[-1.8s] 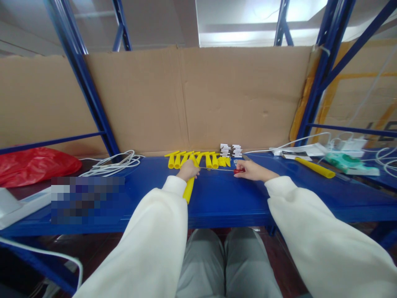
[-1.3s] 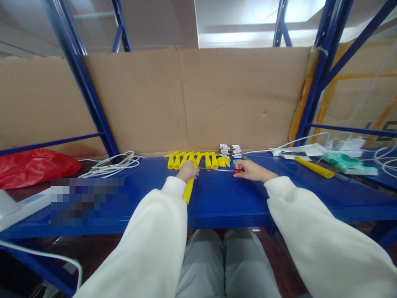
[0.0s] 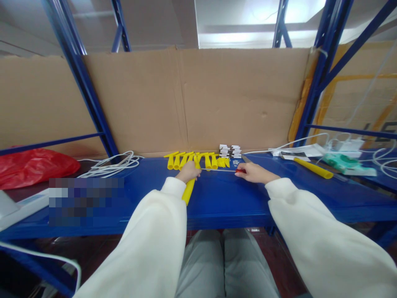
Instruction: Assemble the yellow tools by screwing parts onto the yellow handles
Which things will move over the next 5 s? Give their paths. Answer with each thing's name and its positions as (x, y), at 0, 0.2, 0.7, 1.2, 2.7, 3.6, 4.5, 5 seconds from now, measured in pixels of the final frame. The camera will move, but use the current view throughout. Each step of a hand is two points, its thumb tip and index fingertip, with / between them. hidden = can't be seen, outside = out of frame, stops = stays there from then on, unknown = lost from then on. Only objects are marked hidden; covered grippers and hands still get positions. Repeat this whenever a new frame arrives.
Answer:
yellow T-shaped plastic handle: (190, 184) (190, 184) (192, 184) (192, 182) (199, 178) stops
left hand: (199, 172)/(200, 175) (198, 172)/(200, 175) (199, 175)/(201, 174) (201, 170)/(201, 167) (206, 172)/(210, 163) (207, 172)/(212, 164) stops
right hand: (235, 173)/(237, 174) (235, 173)/(238, 175) (236, 172)/(238, 176) (235, 172)/(238, 175) (241, 164)/(237, 169) (235, 166)/(236, 167) (235, 164)/(235, 166) (233, 165)/(232, 165)

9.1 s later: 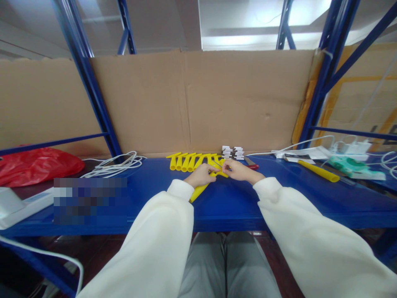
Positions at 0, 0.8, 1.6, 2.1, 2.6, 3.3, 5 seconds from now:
yellow T-shaped plastic handle: (205, 183) (205, 182) (207, 180) (207, 172) (205, 172) (209, 177) (207, 181)
left hand: (213, 178)/(220, 172) (214, 175)/(220, 167) (219, 170)/(225, 158) (218, 160)/(209, 150) (214, 160)/(209, 153) (221, 169)/(218, 161) (223, 173)/(222, 165)
right hand: (224, 169)/(224, 172) (224, 167)/(223, 163) (227, 153)/(226, 155) (243, 162)/(238, 164) (241, 165)/(239, 166) (238, 164)/(237, 167) (221, 165)/(221, 161)

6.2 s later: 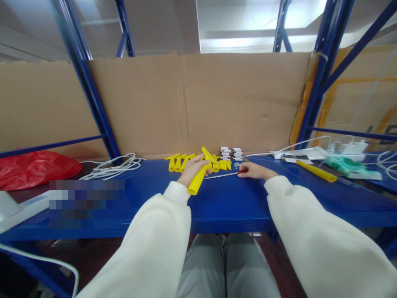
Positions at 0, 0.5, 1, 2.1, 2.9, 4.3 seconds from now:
yellow T-shaped plastic handle: (200, 175) (200, 175) (201, 177) (203, 180) (201, 180) (185, 180)
red-handled screwdriver: (232, 174) (233, 173) (239, 164) (243, 160) (241, 161) (233, 168)
left hand: (210, 161)/(206, 154) (209, 163)/(205, 155) (211, 166)/(208, 158) (215, 169)/(210, 161) (212, 171)/(207, 162) (198, 172)/(197, 164)
right hand: (237, 176)/(240, 174) (239, 173)/(241, 173) (242, 167)/(246, 166) (245, 161)/(248, 160) (245, 162)/(247, 163) (234, 174)/(243, 171)

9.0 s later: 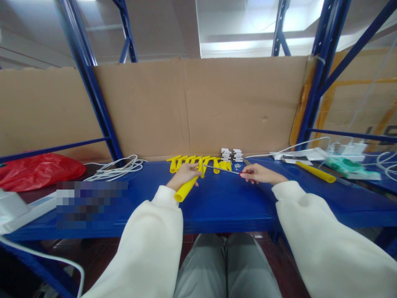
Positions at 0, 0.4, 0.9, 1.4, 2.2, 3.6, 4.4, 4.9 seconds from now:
yellow T-shaped plastic handle: (190, 184) (190, 184) (189, 184) (189, 185) (190, 185) (192, 181) (193, 175) (196, 173)
left hand: (202, 174)/(202, 165) (202, 174)/(202, 165) (204, 174)/(200, 164) (203, 174)/(200, 164) (203, 174)/(203, 164) (204, 171)/(202, 163) (201, 165)/(200, 159) (202, 168)/(200, 158)
right hand: (237, 177)/(244, 178) (237, 178)/(244, 177) (236, 178)/(244, 179) (235, 177)/(243, 178) (236, 176)/(244, 179) (237, 177)/(243, 178) (240, 179)/(247, 178) (246, 176)/(248, 176)

